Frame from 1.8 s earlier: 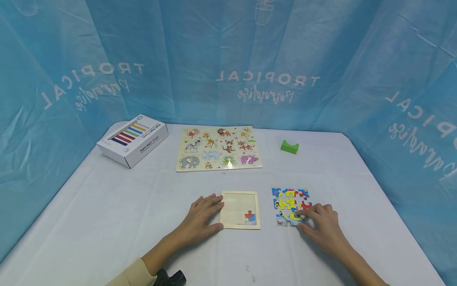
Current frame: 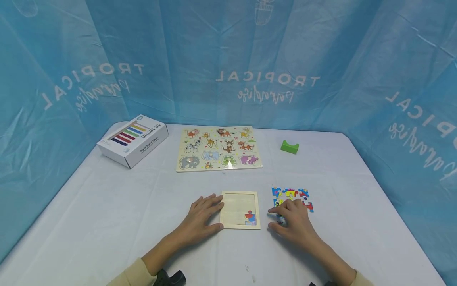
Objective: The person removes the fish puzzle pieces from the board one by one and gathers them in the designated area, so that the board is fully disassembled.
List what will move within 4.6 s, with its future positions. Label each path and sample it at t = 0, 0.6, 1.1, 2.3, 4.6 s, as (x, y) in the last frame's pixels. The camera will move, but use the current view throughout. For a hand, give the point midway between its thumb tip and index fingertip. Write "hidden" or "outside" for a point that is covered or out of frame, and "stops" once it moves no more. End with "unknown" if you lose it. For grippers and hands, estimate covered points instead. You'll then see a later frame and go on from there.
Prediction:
right hand: (264, 218) (249, 219) (246, 217) (244, 215) unknown

